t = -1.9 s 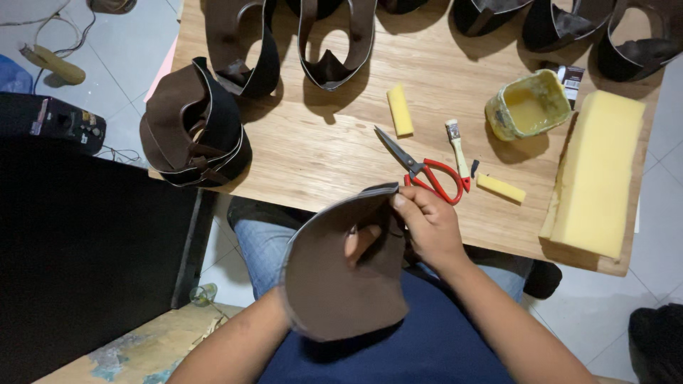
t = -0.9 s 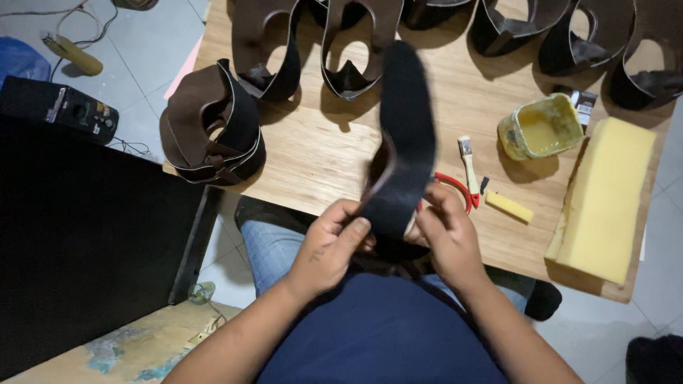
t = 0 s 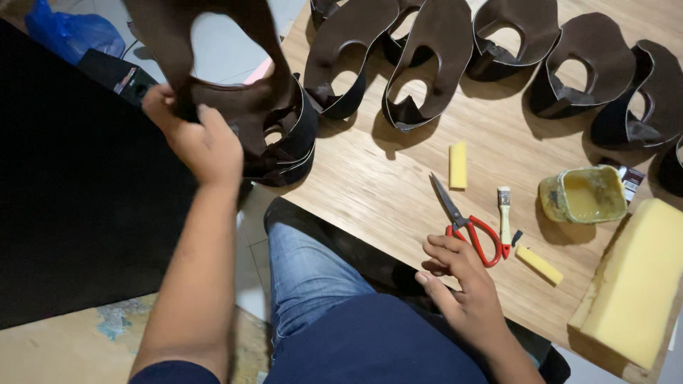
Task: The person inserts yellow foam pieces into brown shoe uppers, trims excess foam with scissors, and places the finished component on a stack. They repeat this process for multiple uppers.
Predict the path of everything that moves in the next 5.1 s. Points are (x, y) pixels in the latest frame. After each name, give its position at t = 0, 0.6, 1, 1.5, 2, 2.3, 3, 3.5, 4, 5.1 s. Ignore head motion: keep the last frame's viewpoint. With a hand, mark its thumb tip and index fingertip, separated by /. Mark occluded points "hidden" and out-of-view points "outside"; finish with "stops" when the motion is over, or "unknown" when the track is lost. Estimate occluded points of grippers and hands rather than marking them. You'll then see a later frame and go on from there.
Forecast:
brown shoe upper: (219, 64) (271, 109) (263, 115) stops
nested dark shoe uppers: hidden hidden hidden hidden hidden hidden hidden (470, 348) (470, 348) outside
left hand: (209, 108)/(173, 76) (288, 152)/(284, 127) (276, 160)/(277, 145) (360, 216)/(361, 188) (366, 220)/(368, 190) (356, 216)/(357, 187) (345, 204)/(335, 192) (467, 278)/(464, 266) (627, 363)/(621, 353) (427, 320)/(437, 302)
right hand: (423, 277)/(426, 248) (439, 285)/(442, 265) (449, 287)/(453, 275) (450, 272)/(458, 269) (446, 267)/(459, 267) (440, 266)/(454, 267) (441, 272)/(455, 257) outside (502, 332)/(508, 335) outside

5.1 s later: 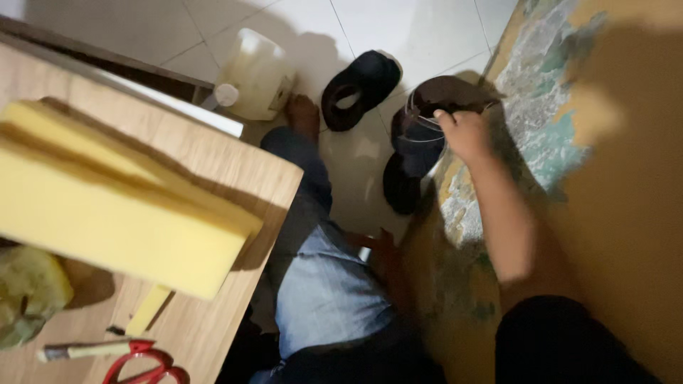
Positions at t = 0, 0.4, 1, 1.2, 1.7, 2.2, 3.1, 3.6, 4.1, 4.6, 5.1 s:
nested dark shoe uppers: (440, 115) (424, 92) stops
left hand: (305, 269)/(287, 250) (239, 315)/(197, 304) outside outside outside outside outside outside outside/(138, 383) outside outside
right hand: (420, 95)/(443, 122) (415, 115)/(423, 114) (353, 242)/(365, 230) (357, 215)/(368, 202) (308, 184)/(320, 164) (297, 174)/(293, 147) (144, 189)/(134, 175) outside outside outside (235, 370)/outside

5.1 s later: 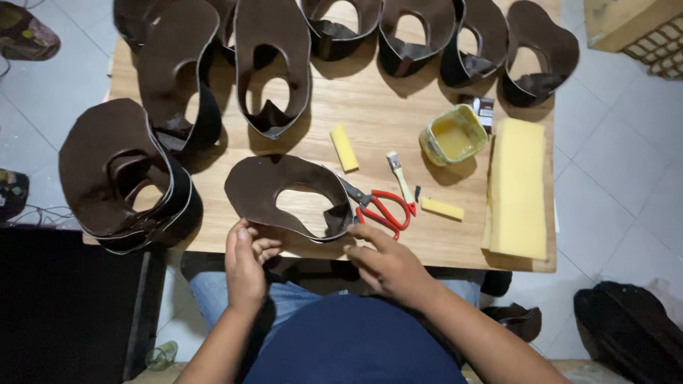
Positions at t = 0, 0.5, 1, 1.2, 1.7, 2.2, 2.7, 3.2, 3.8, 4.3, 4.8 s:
brown shoe upper: (290, 198) (301, 210) stops
large yellow foam slab: (520, 188) (520, 188) (520, 188) (520, 188) (513, 181) (354, 186) (235, 205) (248, 190) (252, 193) (261, 197) (264, 203)
red-handled scissors: (369, 203) (369, 203) (369, 203) (369, 203) (369, 203) (368, 202) (368, 202) (404, 187) (364, 239) stops
small yellow foam strip: (442, 209) (442, 209) (442, 209) (435, 207) (419, 174) stops
left hand: (239, 233)/(251, 220) (279, 246)/(275, 235) (272, 256)/(274, 248) (263, 256)/(267, 248) (250, 255)/(253, 245) (343, 306)/(344, 250) (291, 212)/(301, 197) (305, 193)/(304, 181) (304, 188)/(317, 178) (313, 196)/(328, 188) (315, 201)/(331, 194)
right hand: (361, 267)/(353, 249) (340, 170)/(350, 146) (390, 168)/(402, 154) (434, 219)/(441, 197) (480, 196)/(528, 177) (387, 260)/(420, 198) (375, 222)/(379, 199) (404, 206)/(400, 196) (358, 260)/(358, 239) (357, 257)/(360, 232) (355, 255)/(359, 233)

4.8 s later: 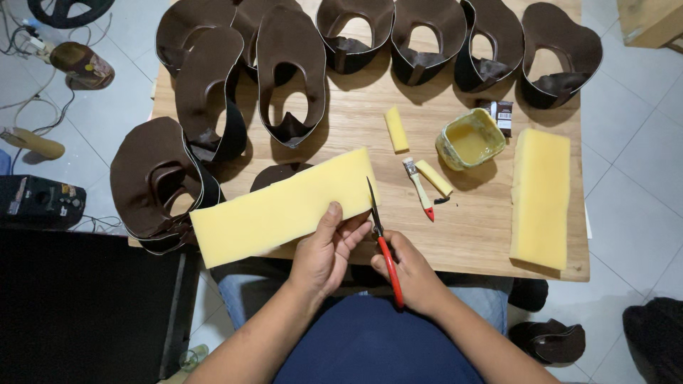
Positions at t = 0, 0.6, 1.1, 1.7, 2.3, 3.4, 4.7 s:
large yellow foam slab: (284, 207) (286, 207) (296, 217) (286, 212) (282, 212) (300, 217) (286, 207)
left hand: (332, 205)/(348, 199) (331, 204)/(345, 198) (347, 219)/(363, 216) (340, 211)/(351, 208) (338, 210)/(347, 203) (341, 222)/(348, 215) (331, 206)/(344, 198)
right hand: (373, 259)/(377, 238) (373, 260)/(381, 248) (375, 244)/(377, 237) (381, 246)/(380, 247) (369, 263)/(377, 240) (376, 248)/(380, 244) (370, 260)/(379, 255)

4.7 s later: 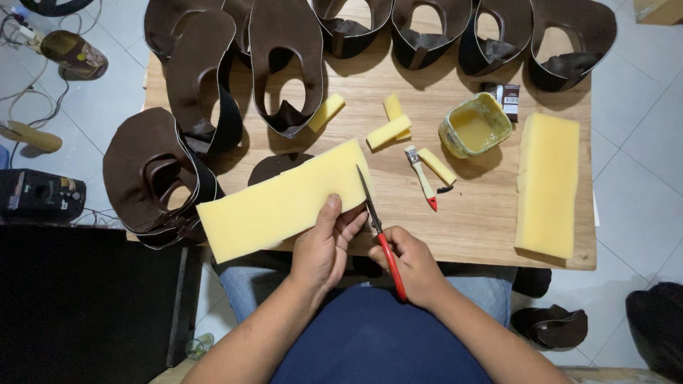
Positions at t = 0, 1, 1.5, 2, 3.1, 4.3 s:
large yellow foam slab: (285, 201) (299, 206) (280, 198) (290, 202) (312, 205) (300, 200)
left hand: (332, 198)/(345, 189) (348, 208)/(360, 204) (330, 195)/(334, 191) (344, 201)/(349, 196) (341, 211)/(346, 202) (330, 200)/(347, 193)
right hand: (372, 252)/(381, 246) (377, 240)/(381, 245) (369, 259)/(375, 240) (369, 253)/(380, 242) (378, 239)/(387, 246) (372, 251)/(385, 249)

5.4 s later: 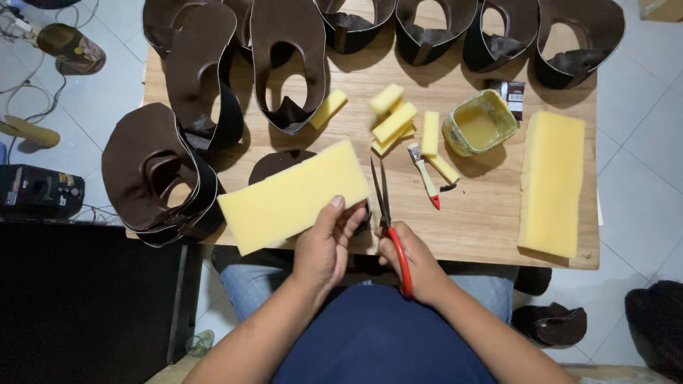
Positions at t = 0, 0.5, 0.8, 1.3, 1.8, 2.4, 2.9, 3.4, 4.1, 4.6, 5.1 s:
large yellow foam slab: (293, 197) (300, 192) (276, 168) (368, 233) (396, 212) (526, 198) stops
large yellow foam slab: (552, 185) (552, 185) (552, 185) (552, 185) (552, 185) (548, 181) (569, 181) (480, 152) (364, 222) (278, 184) (287, 189)
red-handled scissors: (390, 227) (382, 232) (396, 232) (432, 198) (439, 210) (592, 208) (594, 220) (522, 221) (496, 184) (418, 209) (390, 228)
left hand: (335, 201)/(345, 192) (341, 199)/(346, 191) (306, 188)/(314, 177) (342, 254)/(360, 241) (360, 257)/(360, 243) (356, 253)/(364, 229) (349, 250)/(355, 230) (389, 273)/(385, 212) (266, 211)/(310, 201) (327, 193)/(340, 181) (335, 193)/(353, 181)
right hand: (379, 242)/(380, 238) (372, 250)/(376, 234) (388, 242)/(379, 235) (398, 228)/(397, 206) (404, 244)/(408, 220) (554, 219)/(597, 223) (551, 219)/(592, 229) (466, 232)/(481, 218) (462, 195)/(455, 178) (399, 221)/(398, 206) (374, 244)/(383, 224)

